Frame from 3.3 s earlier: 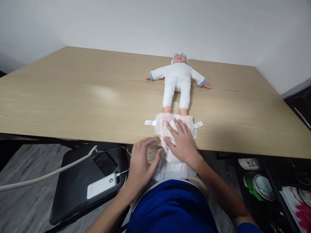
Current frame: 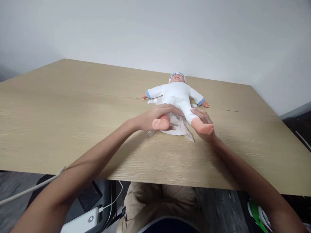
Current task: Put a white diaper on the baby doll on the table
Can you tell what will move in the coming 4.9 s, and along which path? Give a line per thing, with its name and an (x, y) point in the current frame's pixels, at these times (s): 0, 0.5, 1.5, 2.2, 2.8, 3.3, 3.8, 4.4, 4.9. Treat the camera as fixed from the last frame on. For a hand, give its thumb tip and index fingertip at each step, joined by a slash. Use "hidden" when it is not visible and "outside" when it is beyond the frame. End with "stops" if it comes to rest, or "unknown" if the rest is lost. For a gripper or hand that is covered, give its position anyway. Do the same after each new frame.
baby doll in white outfit: (177, 100) (175, 100) (173, 105) stops
white diaper: (176, 126) (173, 123) (173, 118) (176, 101) (176, 106) (174, 108) (172, 108) (176, 111) (176, 114)
left hand: (175, 129)/(182, 119) (152, 129)/(164, 125) (163, 116)/(162, 118) (171, 85)/(168, 91) (172, 89)/(165, 95) (170, 93)/(162, 99) (169, 96)/(164, 100) (181, 102)/(184, 100) (189, 106)/(184, 102)
right hand: (193, 121)/(188, 114) (196, 125)/(187, 127) (187, 120)/(188, 124) unknown

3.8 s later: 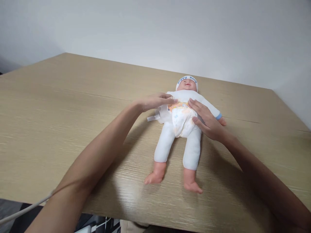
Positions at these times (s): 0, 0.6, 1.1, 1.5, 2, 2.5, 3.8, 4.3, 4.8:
white diaper: (183, 118) (187, 122) (186, 124) (184, 124) (185, 125) (184, 125) (182, 119) (185, 123) (184, 124)
left hand: (181, 104)/(173, 108) (195, 113)/(198, 109) (203, 116)/(197, 110) (201, 122)/(198, 110) (200, 121)/(198, 110) (201, 120)/(198, 111) (159, 109)/(157, 107) (158, 116)/(153, 117) (156, 108)/(153, 106)
right hand: (192, 119)/(186, 103) (205, 120)/(203, 109) (204, 121)/(207, 123) (202, 124)/(208, 129) (202, 112)/(208, 120) (196, 109)/(201, 116) (203, 123)/(197, 109) (168, 108)/(165, 99) (171, 110)/(165, 117)

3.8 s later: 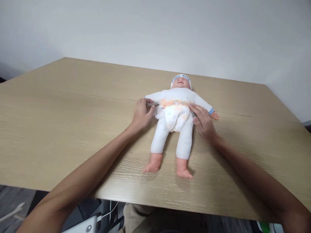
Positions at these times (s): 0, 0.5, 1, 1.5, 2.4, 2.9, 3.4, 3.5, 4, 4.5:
left hand: (154, 107)/(153, 104) (154, 113)/(150, 114) (152, 106)/(149, 104) (159, 101)/(155, 99) (167, 105)/(164, 98) (167, 103)/(163, 103) (164, 108)/(169, 105) (164, 110)/(172, 106) (170, 134)/(169, 135) (174, 131)/(163, 131)
right hand: (195, 118)/(189, 105) (163, 105)/(160, 97) (165, 107)/(160, 113) unknown

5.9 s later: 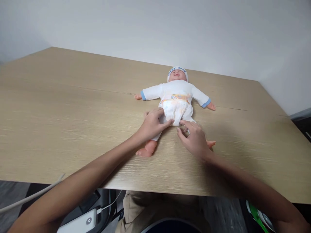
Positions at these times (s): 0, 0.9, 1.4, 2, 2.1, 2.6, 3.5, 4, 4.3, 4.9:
left hand: (173, 120)/(165, 121) (171, 120)/(164, 118) (170, 120)/(167, 115) (168, 119)/(161, 114) (168, 120)/(163, 117) (170, 117)/(171, 114) (168, 115)/(167, 116) (164, 115)/(162, 117) (157, 99)/(155, 100) (160, 100)/(153, 98)
right hand: (179, 128)/(177, 123) (181, 123)/(190, 117) (181, 123)/(182, 121) (181, 122)/(183, 124) (180, 122)/(182, 125) (179, 122)/(180, 126) (179, 125)/(183, 126) (186, 127)/(187, 123) (200, 111)/(201, 106) (194, 104)/(197, 96)

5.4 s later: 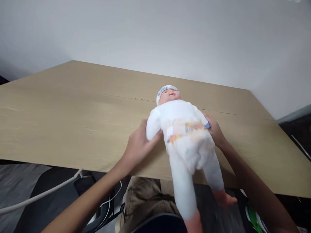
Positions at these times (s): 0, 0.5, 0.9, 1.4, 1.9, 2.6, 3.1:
baby doll in white outfit: (185, 131) outside outside outside outside outside outside
white diaper: (190, 145) outside outside outside outside outside outside
left hand: (160, 141)/(155, 127) outside outside outside outside outside outside
right hand: (197, 125)/(194, 118) outside/(185, 200) (185, 205)/(182, 194) (194, 224)/(190, 225) (193, 215)/(191, 220) outside/(175, 228) unknown

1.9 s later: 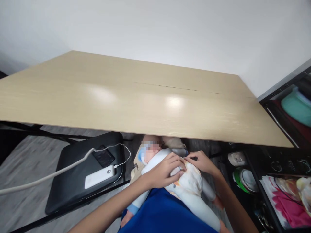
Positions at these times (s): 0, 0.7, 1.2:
white diaper: (187, 179) (187, 179) (204, 188)
left hand: (183, 174)/(185, 173) (176, 175)/(174, 177) (174, 200)/(181, 196)
right hand: (185, 158)/(184, 163) (178, 166)/(172, 160) unknown

